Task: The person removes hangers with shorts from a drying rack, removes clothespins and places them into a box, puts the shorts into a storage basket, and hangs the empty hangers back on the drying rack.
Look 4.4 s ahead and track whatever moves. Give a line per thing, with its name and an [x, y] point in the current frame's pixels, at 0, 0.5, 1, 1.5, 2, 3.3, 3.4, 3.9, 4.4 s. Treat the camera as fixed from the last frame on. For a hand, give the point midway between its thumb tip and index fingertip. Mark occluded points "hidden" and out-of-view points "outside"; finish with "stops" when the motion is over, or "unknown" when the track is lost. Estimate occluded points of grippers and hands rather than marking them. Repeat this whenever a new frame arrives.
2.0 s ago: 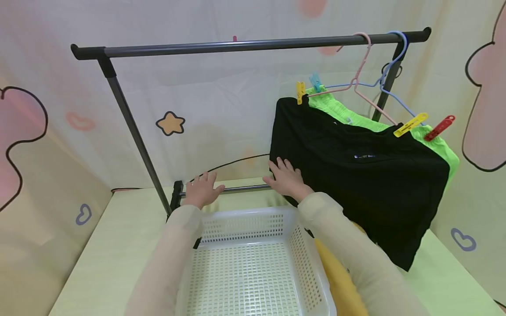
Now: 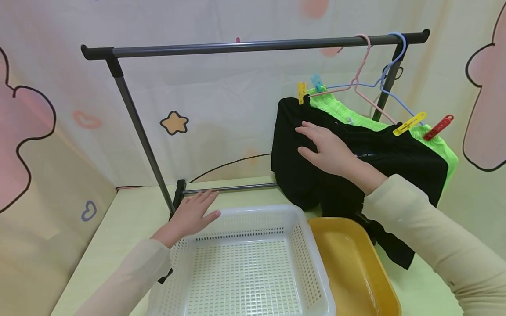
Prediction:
pink wire hanger: [356, 83] [356, 83] [356, 83] [356, 83] [356, 83] [354, 83] [352, 83] [350, 76] [346, 69]
black garment: [356, 187] [356, 187] [356, 187] [356, 187] [356, 187] [354, 181] [353, 180] [349, 174] [344, 171]
yellow clothespin: [410, 124] [410, 124] [410, 124] [410, 124] [410, 124] [399, 129] [398, 129] [393, 123] [392, 119]
yellow clothespin: [302, 92] [302, 92] [302, 92] [302, 92] [302, 92] [301, 93] [301, 93] [298, 86] [288, 82]
left hand: [224, 199] [217, 202] [211, 205] [204, 206] [201, 206] [199, 207] stops
right hand: [298, 141] [316, 129] [334, 113] [351, 92] [361, 83] [356, 105] [356, 104] [355, 97] [352, 91]

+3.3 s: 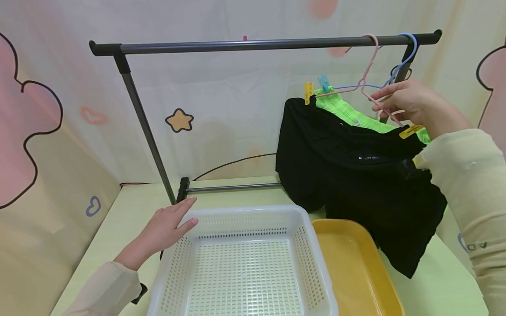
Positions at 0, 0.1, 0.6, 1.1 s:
pink wire hanger: [362, 83] [361, 83] [359, 77] [355, 69]
black garment: [361, 183] [361, 182] [357, 176] [352, 173]
yellow clothespin: [411, 131] [410, 130] [404, 124] [404, 120]
yellow clothespin: [308, 93] [308, 93] [305, 86] [295, 81]
right hand: [364, 105] [364, 105] [363, 97] [361, 92]

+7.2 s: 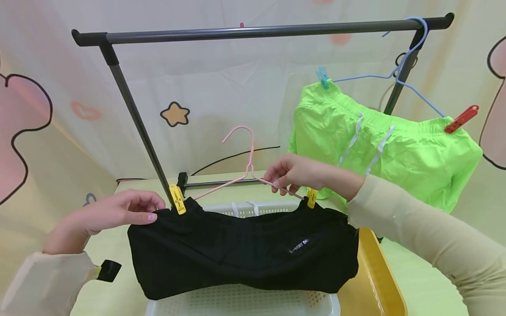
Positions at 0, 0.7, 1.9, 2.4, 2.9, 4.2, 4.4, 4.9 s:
pink wire hanger: [250, 169] [253, 179] [249, 196] [250, 196] [250, 194] [236, 193] [234, 193] [232, 193]
black garment: [244, 250] [247, 258] [249, 262] [249, 262] [250, 261] [245, 259] stops
yellow clothespin: [311, 197] [310, 209] [310, 217] [310, 217] [309, 217] [296, 208] [294, 208] [292, 207]
yellow clothespin: [177, 199] [186, 209] [193, 219] [195, 224] [196, 224] [183, 225] stops
left hand: [170, 212] [182, 219] [206, 207] [225, 204] [236, 205] [223, 208] stops
right hand: [272, 184] [273, 195] [272, 205] [273, 205] [272, 204] [291, 189] [292, 192] [294, 198]

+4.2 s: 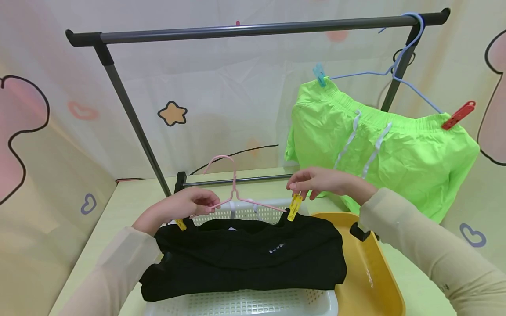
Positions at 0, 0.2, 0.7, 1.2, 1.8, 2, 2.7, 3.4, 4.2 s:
yellow clothespin: [294, 206] [292, 206] [289, 206] [290, 206] [294, 204] [295, 203] [302, 195] [305, 193] [308, 191]
right hand: [289, 187] [289, 190] [292, 196] [293, 196] [298, 195] [300, 194] [307, 187] [311, 187] [314, 186]

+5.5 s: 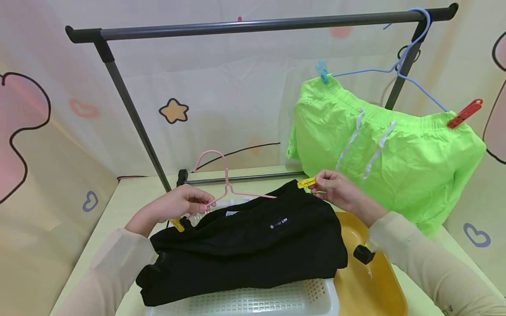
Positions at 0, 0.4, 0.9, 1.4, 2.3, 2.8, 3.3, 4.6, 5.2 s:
yellow clothespin: [307, 183] [305, 176] [323, 168] [346, 178] [347, 202] [344, 215] [340, 226] [339, 236] [339, 238]
right hand: [314, 179] [313, 174] [332, 166] [352, 174] [348, 191] [342, 202] [338, 212] [333, 229] [333, 231]

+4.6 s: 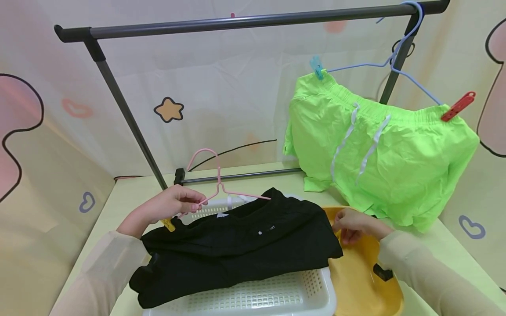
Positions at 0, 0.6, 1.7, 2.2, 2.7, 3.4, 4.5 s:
right hand: [330, 225] [330, 227] [331, 219] [330, 203] [321, 190] [301, 183] [281, 196]

